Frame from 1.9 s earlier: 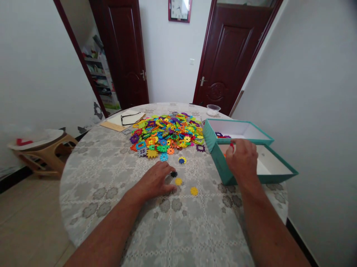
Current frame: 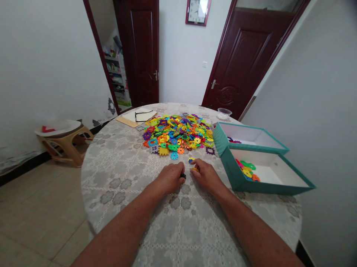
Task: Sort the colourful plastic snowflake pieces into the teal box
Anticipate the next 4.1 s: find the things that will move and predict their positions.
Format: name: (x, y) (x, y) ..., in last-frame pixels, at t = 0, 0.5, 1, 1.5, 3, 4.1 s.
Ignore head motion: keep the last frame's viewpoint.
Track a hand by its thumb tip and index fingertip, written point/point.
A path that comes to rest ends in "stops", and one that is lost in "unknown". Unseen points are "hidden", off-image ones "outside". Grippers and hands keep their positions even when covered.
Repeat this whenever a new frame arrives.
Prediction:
small black snowflake piece: (183, 176) (182, 169) (180, 167) (184, 168) hidden hidden
small yellow snowflake piece: (195, 170) (195, 160) (195, 161) (189, 171) hidden hidden
left hand: (182, 180)/(183, 176) (183, 173)/(182, 171) (183, 171)/(182, 169) (183, 171)/(183, 161) (162, 148)/(168, 152) (161, 130)/(157, 131)
right hand: (193, 171)/(191, 165) (192, 165)/(191, 159) (192, 165)/(194, 162) (184, 174)/(178, 167) (239, 151)/(239, 148) (181, 173)/(178, 166)

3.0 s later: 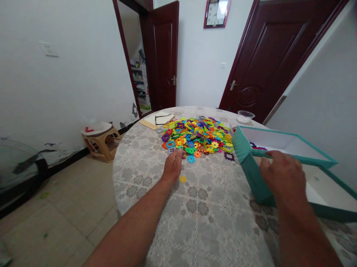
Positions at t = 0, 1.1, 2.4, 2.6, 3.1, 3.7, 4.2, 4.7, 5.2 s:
bunch of green snowflake pieces: hidden hidden hidden hidden hidden hidden (220, 180) (226, 180) (229, 180)
left hand: (180, 149)/(186, 154) (178, 132)/(174, 132) (189, 212)/(188, 171) (194, 212)/(194, 174) (204, 179)/(203, 164) (191, 177)/(200, 167) (197, 176)/(201, 174) (195, 173)/(201, 172) (208, 185)/(209, 180)
right hand: (264, 158)/(265, 155) (198, 175)/(195, 168) (206, 171)/(205, 166) (200, 195)/(200, 176) (212, 171)/(206, 165) (211, 175)/(207, 167) (226, 171)/(216, 163) (223, 182)/(220, 176) (227, 182)/(224, 182)

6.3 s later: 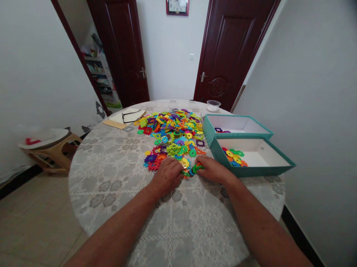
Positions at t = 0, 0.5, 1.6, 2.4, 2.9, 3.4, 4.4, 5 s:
bunch of green snowflake pieces: (196, 169) (189, 166) hidden hidden hidden hidden hidden hidden
left hand: (182, 174)/(183, 173) (180, 170)/(179, 169) (163, 164)/(161, 158) (169, 184)/(171, 165) (170, 180)/(173, 166) (179, 183)/(172, 167) (156, 178)/(161, 165) (158, 164)/(159, 160)
right hand: (200, 171)/(197, 168) (189, 167)/(188, 168) (227, 144)/(223, 142) (184, 167)/(183, 167) (186, 164)/(188, 168) (184, 166)/(183, 168) (182, 171)/(181, 171) (183, 171)/(180, 169)

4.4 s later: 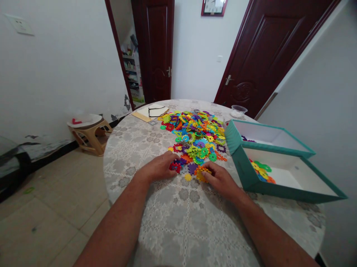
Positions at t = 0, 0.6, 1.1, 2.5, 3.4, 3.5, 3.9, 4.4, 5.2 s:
stack of multicoloured square toothed pieces: (201, 173) (203, 171) (198, 174) (201, 171) (199, 175) (200, 176) (200, 174) (199, 175) (194, 171)
left hand: (176, 173)/(181, 162) (180, 160)/(181, 156) (189, 174)/(193, 169) (190, 168)/(199, 162) (196, 182)/(204, 167) (194, 182)/(204, 168) (193, 182)/(202, 168) (191, 180)/(201, 167) (191, 177)/(199, 162)
right hand: (203, 172)/(201, 172) (204, 172)/(201, 169) (201, 178)/(198, 174) (207, 173)/(202, 169) (201, 183)/(196, 174) (206, 179)/(201, 171) (211, 175)/(204, 165) (210, 165)/(207, 164) (196, 179)/(194, 166)

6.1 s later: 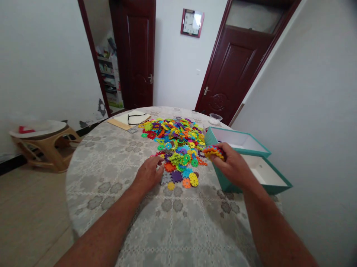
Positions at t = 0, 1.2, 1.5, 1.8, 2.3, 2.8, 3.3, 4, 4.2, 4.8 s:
left hand: (162, 167)/(165, 162) (169, 182)/(171, 173) (169, 184)/(172, 173) (173, 183)/(175, 173) (183, 188)/(184, 182) (185, 190)/(185, 189) (185, 190)/(184, 185) (183, 190)/(184, 186) (182, 189)/(184, 183) (183, 188)/(182, 184)
right hand: (212, 156)/(211, 150) (194, 183)/(192, 172) (194, 184)/(195, 179) (194, 185)/(195, 179) (202, 182)/(197, 176) (192, 186)/(194, 184) (193, 189)/(189, 187) (192, 189)/(185, 186) (191, 190)/(185, 185) (188, 190)/(183, 185)

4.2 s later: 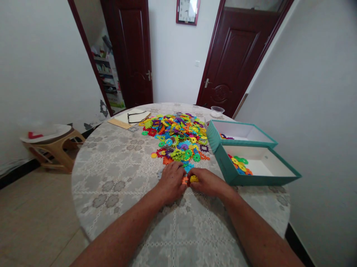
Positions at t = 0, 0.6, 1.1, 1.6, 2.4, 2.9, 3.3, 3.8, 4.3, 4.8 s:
round yellow snowflake piece with holes: (194, 179) (192, 180) (189, 178) (188, 174) (190, 170) (187, 173) (204, 162) (246, 155) hidden hidden
left hand: (185, 184)/(186, 178) (185, 183)/(184, 179) (183, 185)/(184, 181) (181, 180)/(183, 177) (181, 173)/(178, 171) (181, 176)/(178, 174) (177, 169)/(176, 170) (169, 172)/(169, 165) (167, 174)/(168, 169) (167, 184)/(169, 171)
right hand: (193, 184)/(187, 180) (191, 185)/(185, 180) (187, 184)/(184, 181) (186, 176)/(183, 175) (183, 172)/(182, 172) (183, 175)/(180, 175) (198, 160)/(195, 161) (242, 154)/(241, 155) (244, 144)/(240, 144) (192, 178)/(189, 175)

